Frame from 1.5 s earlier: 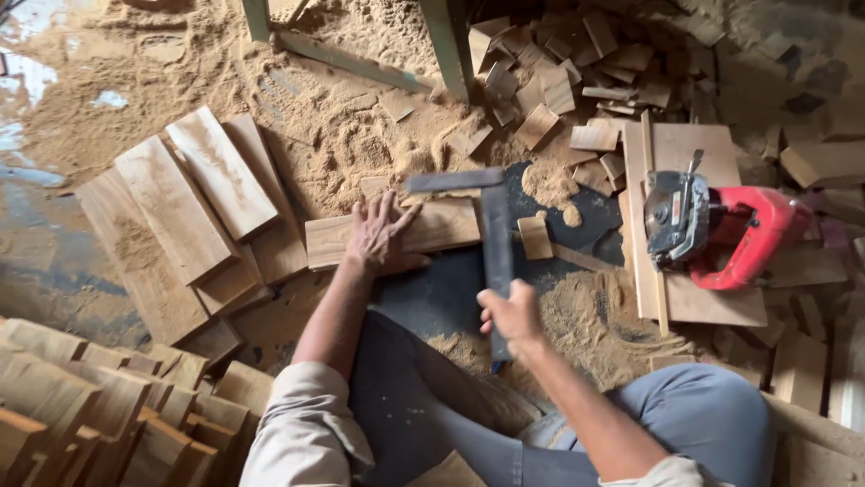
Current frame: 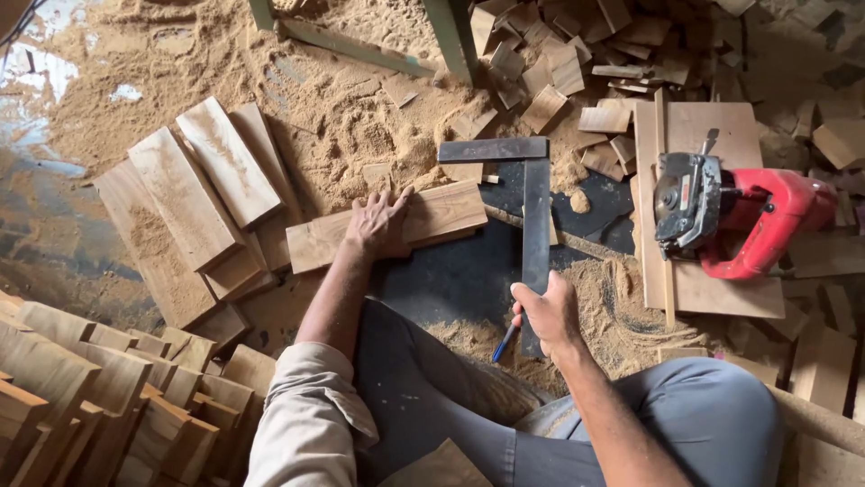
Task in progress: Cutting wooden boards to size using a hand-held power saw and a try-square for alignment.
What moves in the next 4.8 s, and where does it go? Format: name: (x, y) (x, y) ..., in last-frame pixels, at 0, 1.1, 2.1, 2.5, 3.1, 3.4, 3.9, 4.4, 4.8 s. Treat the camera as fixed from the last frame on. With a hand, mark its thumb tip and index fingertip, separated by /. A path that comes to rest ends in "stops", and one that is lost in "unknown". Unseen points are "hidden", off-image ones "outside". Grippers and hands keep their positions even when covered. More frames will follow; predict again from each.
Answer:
metal try-square: (537, 216) (455, 243) (451, 249) (450, 251) (451, 251) (452, 249) (451, 246) (451, 241) (450, 239)
red power saw with wooden base plate: (723, 212) (723, 212) (729, 211) (717, 216) (521, 249) (521, 245) (520, 242) (518, 229) (518, 229)
left hand: (410, 256)/(408, 185) (428, 253)/(417, 179) stops
right hand: (514, 287)/(522, 288) (456, 305)/(465, 305) (782, 215)/(824, 198) (738, 206)/(748, 198) (545, 257)/(548, 248) (542, 255)/(545, 255) (540, 252)/(543, 254) (538, 240)/(541, 242) (539, 242)/(543, 245)

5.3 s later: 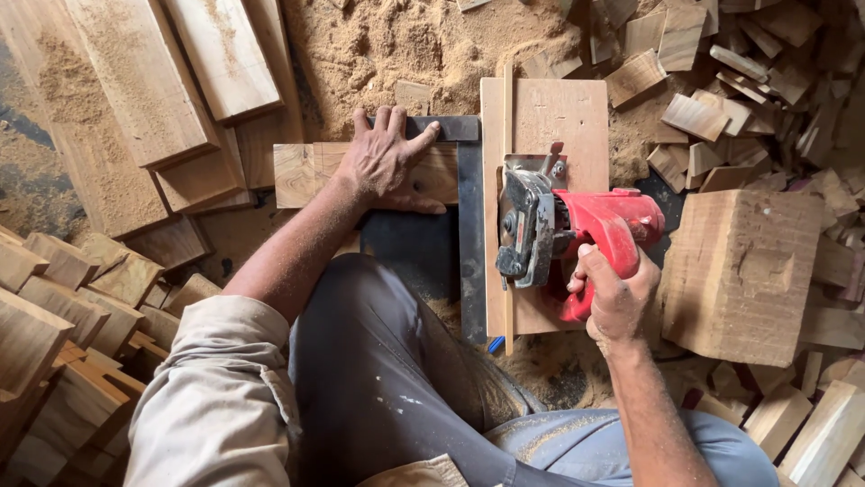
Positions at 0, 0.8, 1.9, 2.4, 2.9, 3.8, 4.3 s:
red power saw with wooden base plate: (561, 223) (561, 216) (556, 184) (557, 168) (554, 145) (557, 219) (552, 184)
right hand: (586, 251)/(589, 253) (587, 241)/(589, 244) (583, 195)/(583, 193) (582, 176)/(583, 171) (577, 145)/(579, 134) (581, 240)/(585, 230) (574, 189)/(577, 182)

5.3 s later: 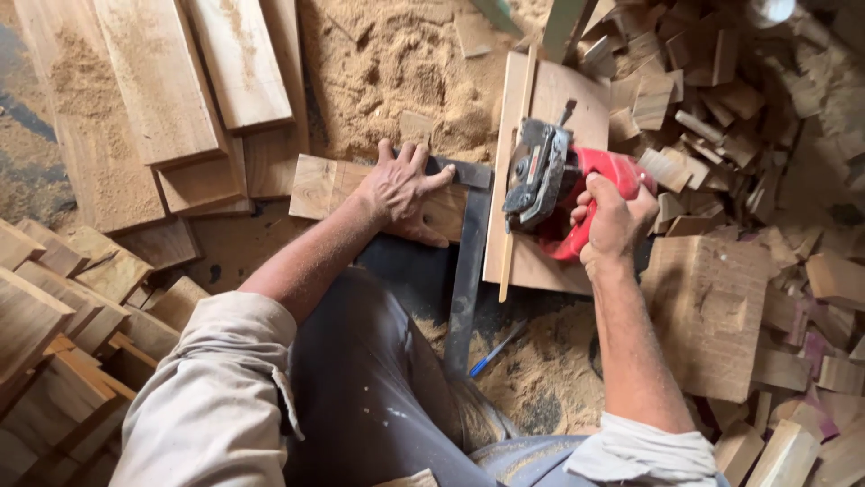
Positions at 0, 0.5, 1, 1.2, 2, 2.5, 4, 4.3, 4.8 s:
metal try-square: (473, 246) (473, 260) (466, 264) (464, 259) (468, 261) (640, 278) (501, 253) (491, 253) (498, 268)
red power saw with wooden base plate: (570, 183) (763, 328) (729, 344) (718, 335) (714, 328) stops
short wooden board: (399, 202) (412, 213) (411, 209) (409, 207) (405, 210) (437, 216) (461, 210) stops
left hand: (439, 252)/(451, 166) (431, 230)/(460, 178) (422, 245)/(450, 170) (422, 246)/(447, 170) (427, 249)/(451, 175) (414, 238)/(441, 204) (481, 201)/(470, 137) (489, 202)/(465, 156) (495, 205)/(478, 158)
right hand: (596, 176)/(596, 174) (819, 350)/(831, 328) (766, 358)/(774, 349) (754, 344)/(764, 339) (437, 322)/(440, 319) (557, 336)/(562, 337) (460, 313)/(468, 313) (443, 311)/(470, 307) (555, 334)/(572, 331)

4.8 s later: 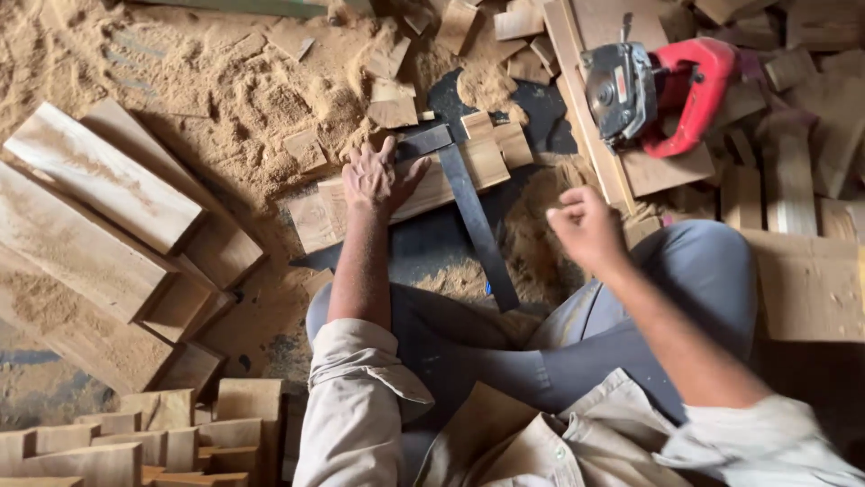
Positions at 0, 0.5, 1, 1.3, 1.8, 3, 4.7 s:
metal try-square: (468, 203) (497, 215) (497, 215) (497, 215) (497, 215) (499, 149) (462, 211)
short wooden board: (414, 187) (431, 191) (441, 205) (441, 205) (437, 194) (402, 189) (396, 202)
left hand: (429, 162)/(391, 141) (434, 174)/(404, 148) (433, 294)/(403, 283) (444, 219)/(415, 198) (430, 211)/(414, 159) (394, 225)/(379, 161) (422, 173)/(382, 146)
right hand: (549, 213)/(562, 201) (566, 252)/(574, 245) (578, 279)/(579, 280) (574, 270)/(577, 269) (570, 241)/(574, 239) (504, 230)/(512, 224) unknown

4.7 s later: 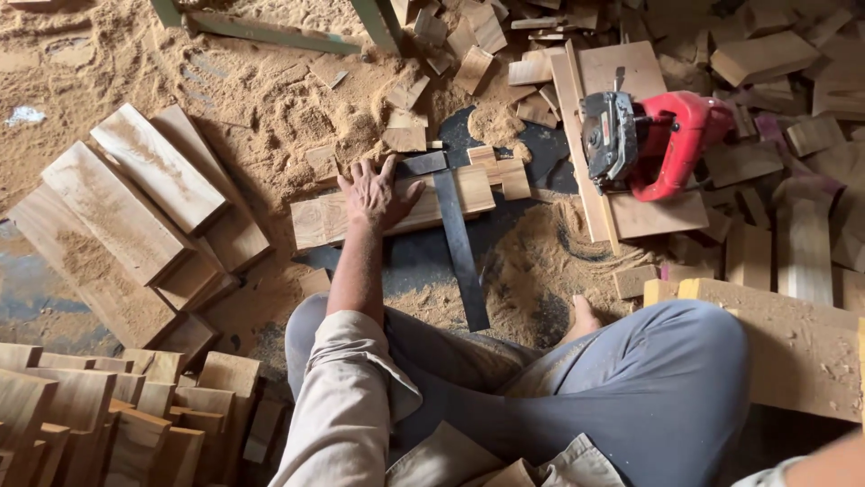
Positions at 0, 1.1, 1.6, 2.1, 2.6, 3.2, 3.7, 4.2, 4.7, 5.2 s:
red power saw with wooden base plate: (641, 141) (539, 214) (517, 244) (515, 231) (516, 227) (517, 219) (514, 205) (511, 191) (508, 174) (520, 151)
short wooden board: (393, 207) (382, 213) stops

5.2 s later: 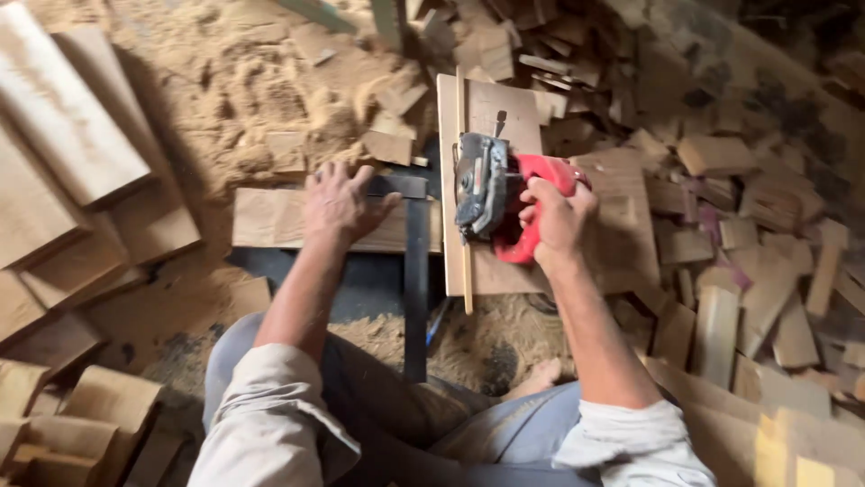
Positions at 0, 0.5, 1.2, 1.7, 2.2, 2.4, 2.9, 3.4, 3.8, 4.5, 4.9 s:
red power saw with wooden base plate: (511, 193) (634, 232) (633, 223) (546, 260) (483, 265) (484, 251) (484, 200) (567, 202) (633, 246) (628, 229) (628, 229)
left hand: (401, 198)/(373, 171) (392, 198)/(364, 170) (393, 197)/(365, 171) (393, 195)/(366, 169) (392, 195)/(362, 168) (394, 194)/(361, 168) (394, 194)/(360, 171) (393, 191)/(362, 165) (393, 191)/(361, 165) (389, 188)/(355, 163) (390, 192)/(362, 163)
right hand: (540, 180)/(547, 170) (667, 229)/(677, 211) (666, 210)/(669, 207) (575, 262)/(586, 239) (506, 271)/(509, 263) (505, 254)/(507, 249) (503, 192)/(506, 184) (603, 192)/(605, 180) (661, 245)/(668, 228) (560, 215)/(586, 197) (446, 239)/(455, 185)

